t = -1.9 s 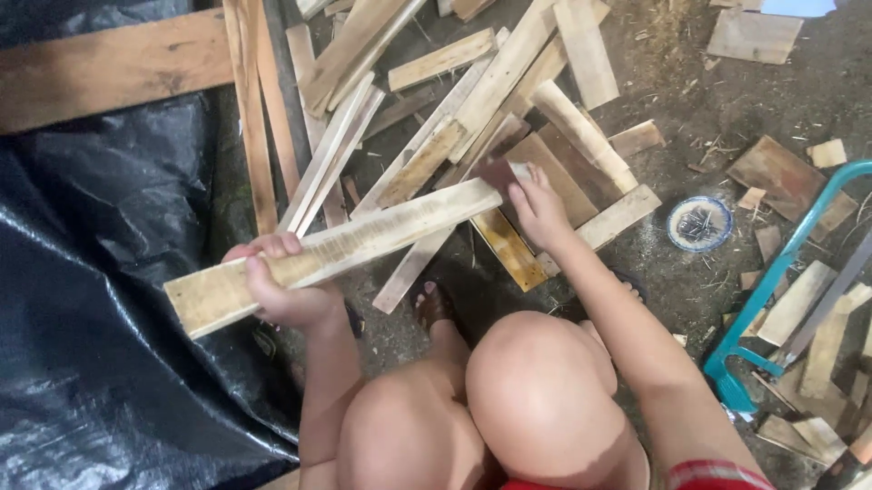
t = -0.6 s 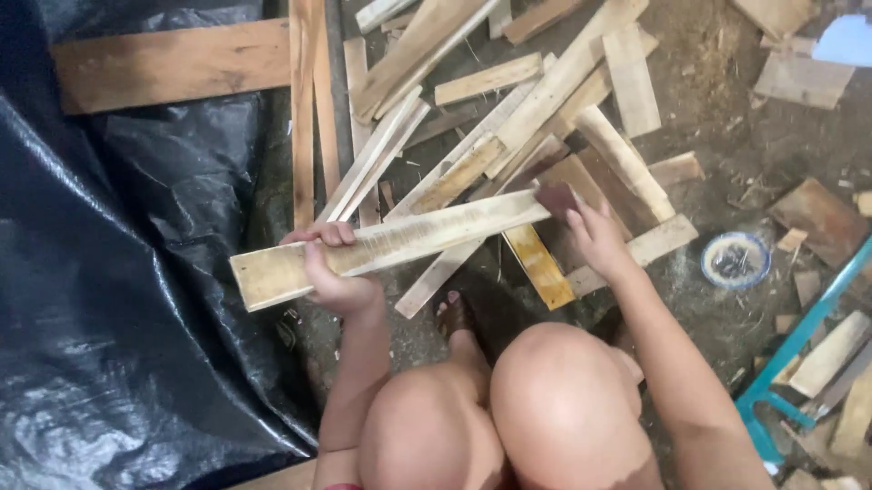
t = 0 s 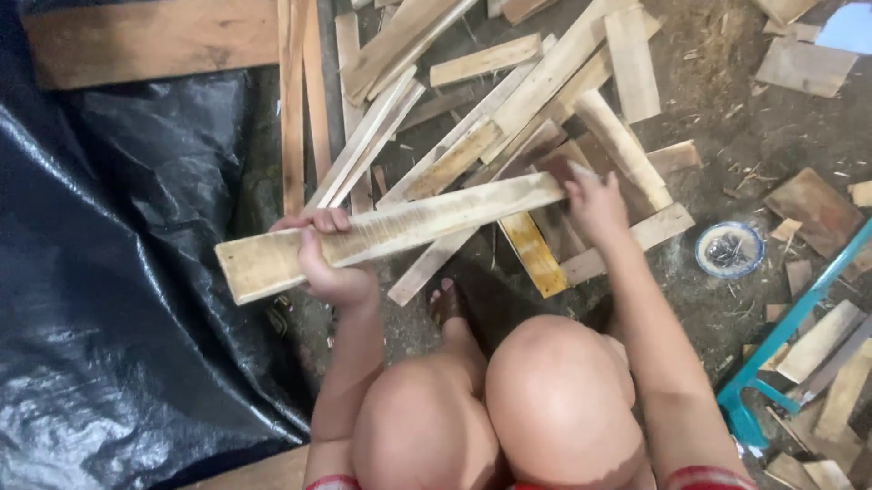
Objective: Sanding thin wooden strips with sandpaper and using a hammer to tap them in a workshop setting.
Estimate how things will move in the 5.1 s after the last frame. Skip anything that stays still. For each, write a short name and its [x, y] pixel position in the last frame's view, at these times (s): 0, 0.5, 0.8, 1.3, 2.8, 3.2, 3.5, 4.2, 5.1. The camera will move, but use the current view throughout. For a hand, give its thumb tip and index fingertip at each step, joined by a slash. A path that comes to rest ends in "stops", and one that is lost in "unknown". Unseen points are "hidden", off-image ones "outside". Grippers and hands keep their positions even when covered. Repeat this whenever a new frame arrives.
wide pale wooden strip with saw marks: [398, 227] [391, 235] [394, 237] [389, 234] [390, 237] [392, 235] [387, 240] [403, 239] [401, 249]
dark red sandpaper: [559, 170] [553, 166] [562, 192] [560, 180] [547, 167] [558, 177] [535, 171] [584, 186] [540, 170]
left hand: [308, 234]/[295, 230] [311, 239]/[297, 232] [313, 239]/[297, 231] [307, 237]/[292, 231] [311, 239]/[297, 228] [313, 243]/[302, 231] [315, 247]/[304, 235] [316, 255]/[303, 241] [337, 273]/[316, 239]
right hand: [560, 188]/[564, 172] [560, 186]/[557, 190] [571, 208]/[566, 206] [570, 196]/[565, 201] [551, 186]/[554, 195] [559, 193]/[566, 205] [542, 193]/[544, 185] [588, 202]/[586, 214] [552, 185]/[546, 186]

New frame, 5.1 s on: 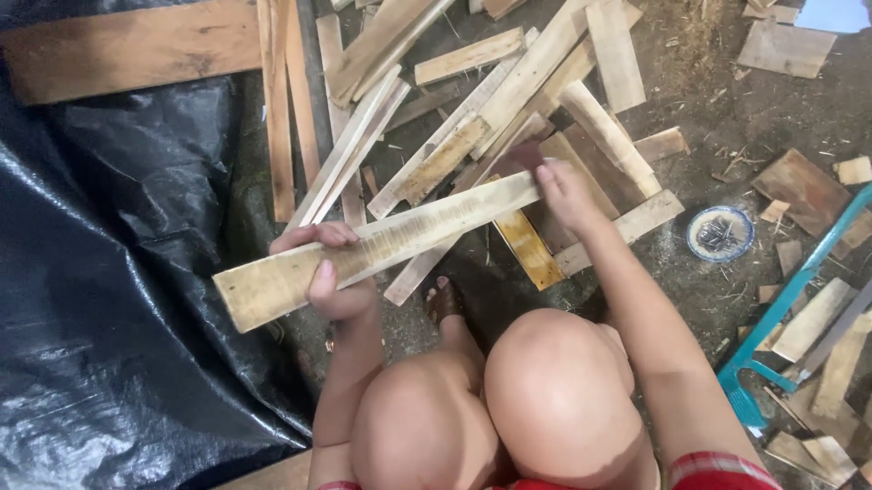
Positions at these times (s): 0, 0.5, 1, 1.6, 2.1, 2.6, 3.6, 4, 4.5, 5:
wide pale wooden strip with saw marks: [388, 241] [386, 240] [384, 232] [383, 228] [385, 225] [403, 231] [457, 133] stops
dark red sandpaper: [527, 157] [531, 150] [372, 200] [496, 159] [544, 160] [598, 192] hidden hidden hidden [585, 227]
left hand: [325, 268]/[302, 235] [323, 266]/[299, 236] [311, 238]/[296, 223] [310, 228]/[246, 200] [297, 230]/[283, 196] [273, 262]/[301, 246] [378, 223]/[408, 226] [331, 225]/[336, 229] [300, 230]/[274, 209] [320, 243]/[297, 233]
right hand: [540, 171]/[534, 173] [540, 168]/[535, 170] [395, 219]/[382, 209] [507, 176]/[508, 184] [560, 171]/[556, 178] [615, 208]/[602, 215] unknown

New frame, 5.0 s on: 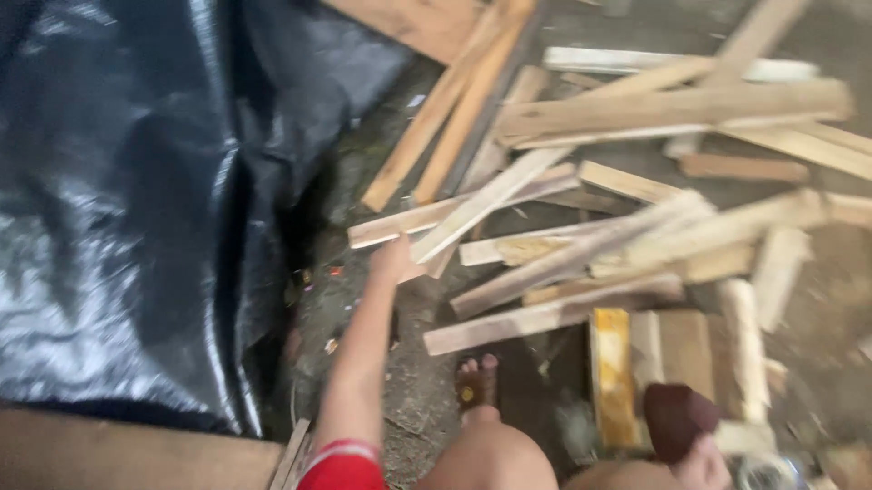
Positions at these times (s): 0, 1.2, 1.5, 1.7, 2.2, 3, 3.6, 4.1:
narrow pale wooden strip with dark stains: [488, 201] hidden hidden hidden outside outside outside outside
dark red sandpaper: [677, 419] outside [802, 454] [771, 404] [750, 400] [759, 386] [791, 407] [756, 385]
left hand: [422, 271]/[403, 245] outside/[526, 437] outside/[643, 456] outside/[681, 448] outside/[773, 429] outside/[828, 449] outside/[827, 453] outside/[815, 382]
right hand: [710, 446]/[708, 450] outside [796, 472]/[769, 458] [763, 419]/[755, 403] [767, 435]/[720, 421] [765, 409]/[741, 385] [782, 435]/[768, 394] [746, 404]/[750, 383]

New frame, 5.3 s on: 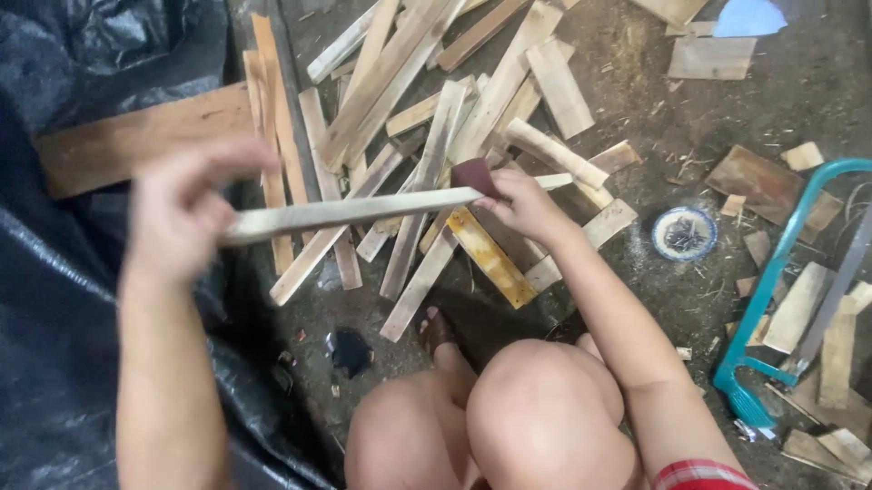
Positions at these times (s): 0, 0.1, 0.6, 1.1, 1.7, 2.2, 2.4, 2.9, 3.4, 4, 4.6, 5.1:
narrow pale wooden strip with dark stains: [375, 208] [382, 222] [412, 213] [407, 213] [411, 208] [416, 208] [421, 208] [416, 208] [402, 231] [427, 245] [429, 245] [434, 257]
dark red sandpaper: [476, 177] [469, 187] [498, 165] [508, 165] [583, 185] [567, 183] [558, 181] [599, 192] stops
left hand: [239, 206]/[270, 159] [270, 227]/[300, 201] [293, 183]/[314, 212] [279, 176]/[302, 199] [275, 178]/[296, 195] [285, 175]/[304, 191] [295, 176]/[311, 191] [285, 181]/[302, 193] [250, 246]/[279, 260] [305, 290]/[324, 302] [311, 292]/[330, 304] [324, 297]/[342, 305]
right hand: [476, 204]/[470, 193] [471, 210]/[466, 199] [498, 184]/[487, 160] [516, 187]/[498, 161] [573, 191]/[575, 190] [548, 193]/[560, 185] [543, 192]/[559, 172] [604, 201]/[609, 207] [618, 197]/[632, 209] [537, 177]/[537, 167] [530, 174]/[535, 173] [607, 178]/[605, 181]

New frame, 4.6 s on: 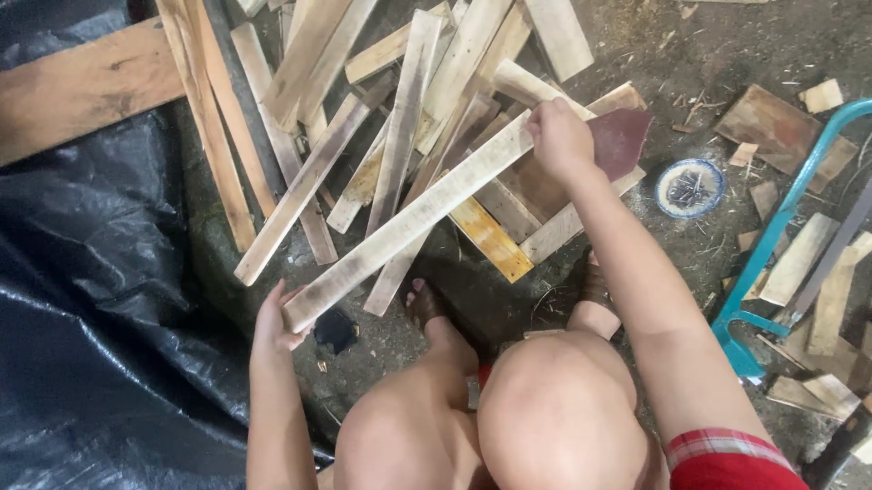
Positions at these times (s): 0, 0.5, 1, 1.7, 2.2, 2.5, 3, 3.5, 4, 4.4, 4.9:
narrow pale wooden strip with dark stains: [413, 219] [418, 227] [422, 226] [422, 232] [430, 229] [427, 233] [414, 243] [408, 242] [404, 240] [407, 242] [400, 234]
claw hammer: [845, 442] [845, 442] [845, 442] [866, 381] outside outside [614, 154] [599, 163] [595, 164] [598, 176] [599, 176]
left hand: [282, 281]/[306, 291] [298, 284]/[320, 290] [313, 298]/[325, 302] [319, 308]/[323, 314] [317, 302]/[329, 310] [281, 312]/[299, 327] [240, 318]/[263, 336] [231, 311]/[253, 326] [223, 306]/[249, 324] [226, 314]/[252, 337] [220, 291]/[242, 314]
right hand: [528, 129]/[533, 127] [624, 136]/[622, 139] outside [826, 384]/[853, 391] [834, 357]/[823, 371] [831, 255]/[859, 254] [626, 170]/[639, 152] [607, 189]/[621, 172] [598, 195]/[617, 175] [628, 204]/[639, 177] [604, 200]/[624, 186]

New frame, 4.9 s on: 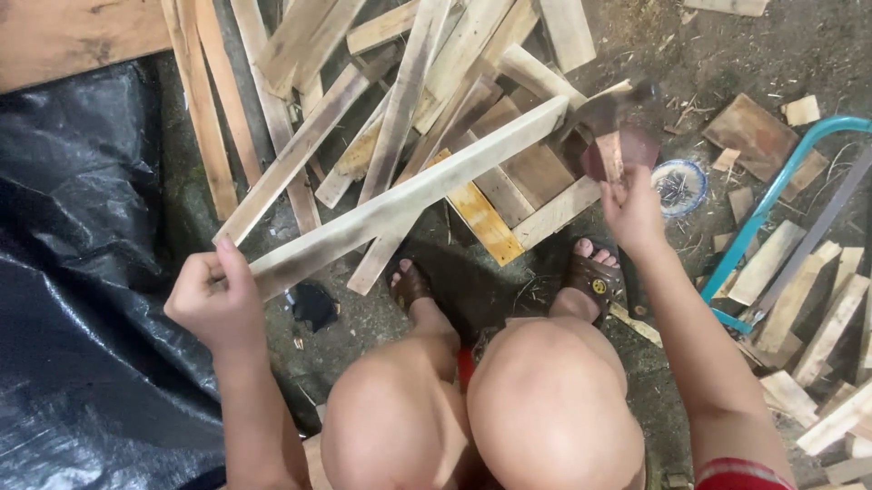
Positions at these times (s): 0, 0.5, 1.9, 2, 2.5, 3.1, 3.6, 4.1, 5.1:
claw hammer: [612, 152] [609, 139] [599, 138] [603, 138] [612, 142] [626, 161] [616, 140] [606, 126] [601, 145]
left hand: [216, 241]/[237, 267] [213, 236]/[234, 260] [209, 238]/[233, 264] [206, 246]/[233, 273] [204, 253]/[231, 285] [216, 240]/[233, 275] [219, 238]/[235, 271] [220, 239]/[237, 268] [196, 221]/[212, 279]
right hand: [604, 186]/[624, 173] [596, 173]/[620, 157] [597, 178]/[615, 163] [599, 176]/[618, 162] [625, 180]/[634, 159] [620, 187]/[636, 175] [605, 169]/[625, 153] [598, 157]/[617, 143] [591, 180]/[606, 167]

